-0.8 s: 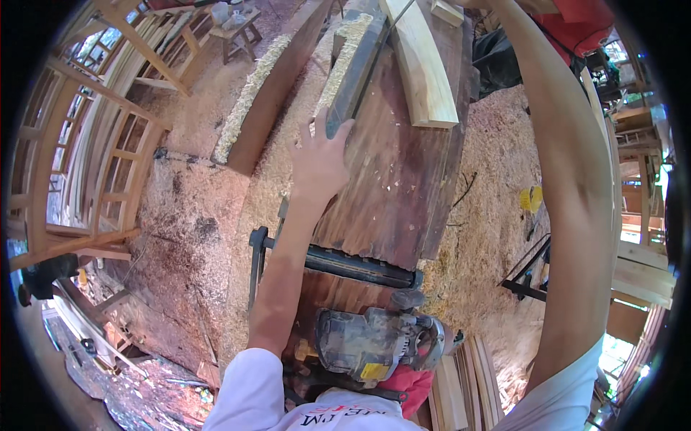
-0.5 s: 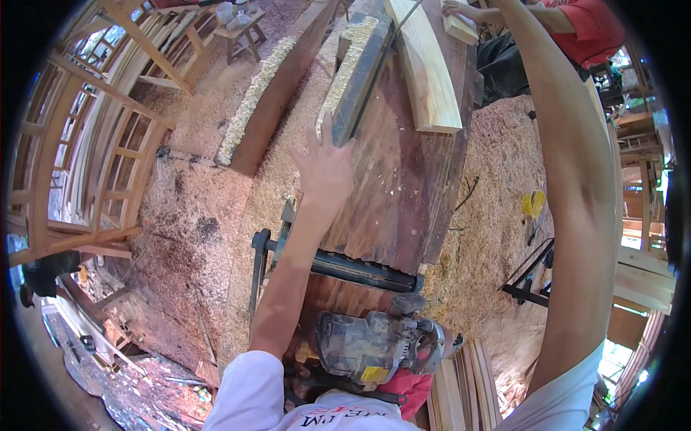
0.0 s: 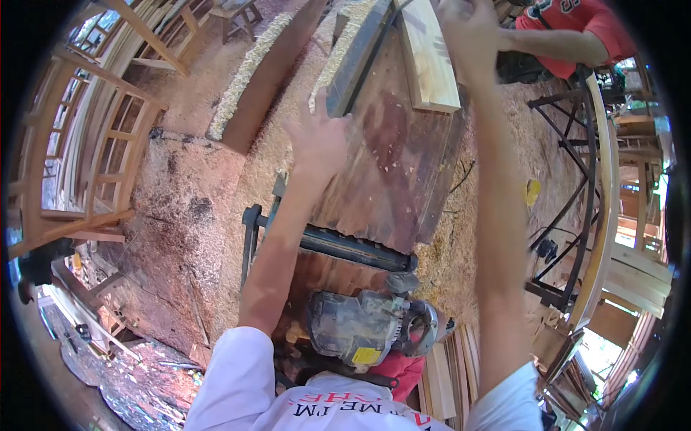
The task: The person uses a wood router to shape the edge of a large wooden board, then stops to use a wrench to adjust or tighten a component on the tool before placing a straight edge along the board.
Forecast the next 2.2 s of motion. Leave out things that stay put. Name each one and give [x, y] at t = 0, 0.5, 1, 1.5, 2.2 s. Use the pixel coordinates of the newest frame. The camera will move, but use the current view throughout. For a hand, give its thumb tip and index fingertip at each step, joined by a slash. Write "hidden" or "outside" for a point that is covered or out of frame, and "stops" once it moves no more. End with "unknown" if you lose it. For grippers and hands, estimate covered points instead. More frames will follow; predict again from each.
dark metal L-shaped carpenter's square: [377, 48] [377, 48] [372, 84] [378, 70] [384, 64]
left hand: [336, 133]/[347, 119] [333, 148]/[348, 119] [332, 141]/[348, 112] [327, 139]/[343, 109] [340, 136]/[346, 109]
right hand: [439, 6]/outside [407, 151]/[411, 143] [308, 233]/[314, 216] [322, 193]/[347, 164] [324, 206]/[330, 185]

